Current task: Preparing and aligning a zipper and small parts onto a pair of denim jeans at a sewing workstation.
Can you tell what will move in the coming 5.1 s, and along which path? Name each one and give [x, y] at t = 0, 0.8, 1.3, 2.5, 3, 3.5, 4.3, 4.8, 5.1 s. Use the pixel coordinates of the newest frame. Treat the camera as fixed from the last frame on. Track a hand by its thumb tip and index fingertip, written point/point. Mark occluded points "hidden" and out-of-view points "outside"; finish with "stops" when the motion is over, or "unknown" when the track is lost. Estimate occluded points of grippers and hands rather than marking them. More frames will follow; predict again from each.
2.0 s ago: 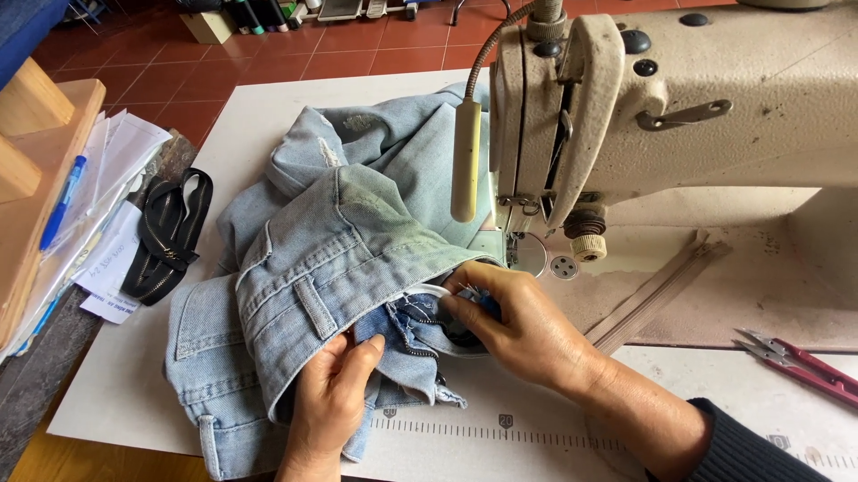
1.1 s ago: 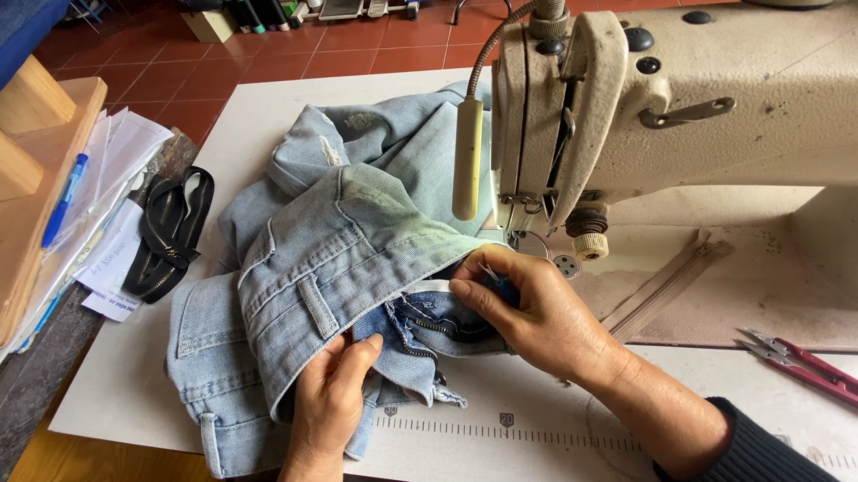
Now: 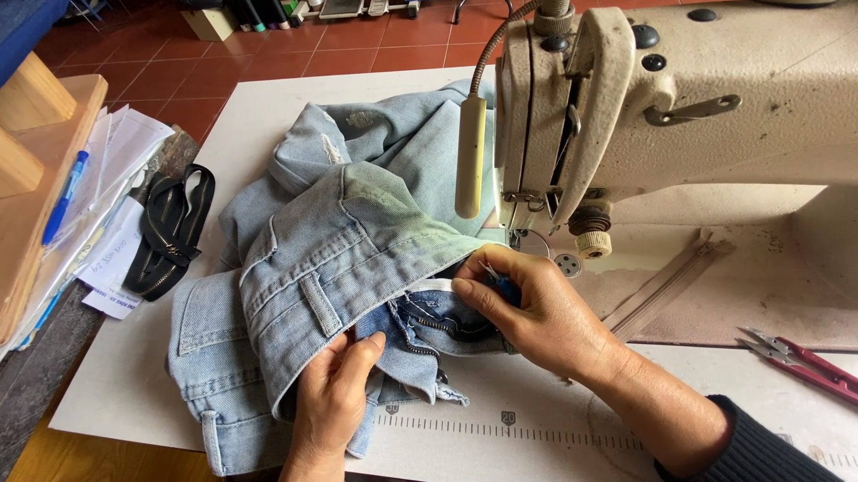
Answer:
left hand: [378, 338]/[353, 372] [379, 337]/[348, 373] [380, 338]/[347, 375] [378, 338]/[352, 374] [381, 339]/[348, 373] [380, 334]/[378, 356] [404, 324]/[399, 296] [402, 331]/[404, 302] [403, 330]/[407, 300]

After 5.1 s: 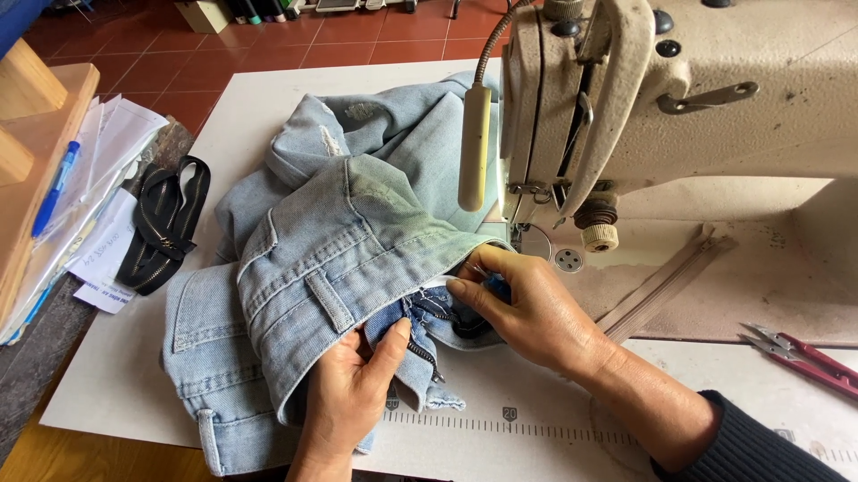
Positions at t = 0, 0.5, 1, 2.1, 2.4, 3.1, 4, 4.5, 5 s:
blue-handled seam ripper: [493, 283] [493, 283] [494, 283] [495, 285] [495, 285] [494, 284] [500, 281] [505, 294] [485, 320]
left hand: [405, 324]/[408, 294] [404, 324]/[407, 292] [404, 325]/[407, 293] [403, 324]/[400, 286] [402, 325]/[399, 283] [402, 324]/[398, 283] [394, 323]/[401, 291] [397, 317]/[395, 283] [409, 316]/[415, 316]
right hand: [448, 285]/[468, 296] [448, 287]/[468, 297] [449, 286]/[469, 298] [447, 288]/[467, 300] [448, 287]/[469, 300] [449, 287]/[467, 298] [454, 282]/[466, 287] [444, 299]/[478, 311] [424, 346]/[453, 334]

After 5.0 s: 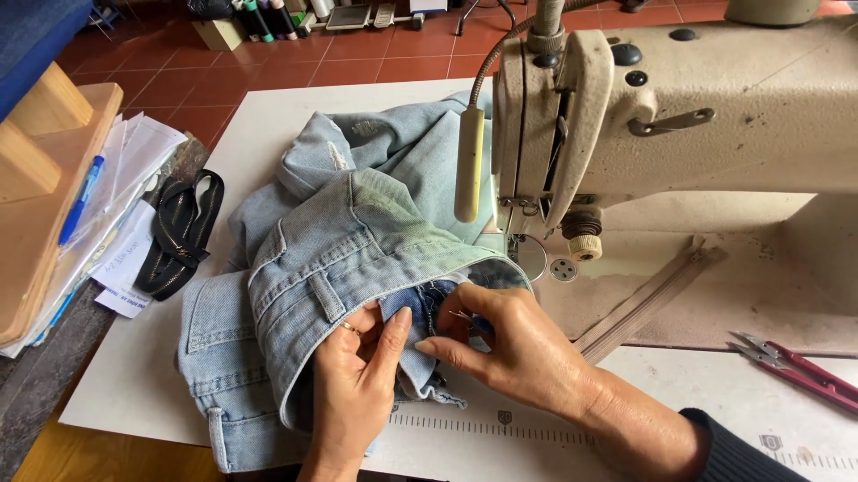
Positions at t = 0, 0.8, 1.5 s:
blue-handled seam ripper: [479, 324] [496, 301] [499, 297]
left hand: [407, 319]/[413, 319] [483, 395]/[415, 375] [421, 412]/[432, 355]
right hand: [421, 347]/[449, 337] [448, 304]/[461, 321] [453, 302]/[464, 316]

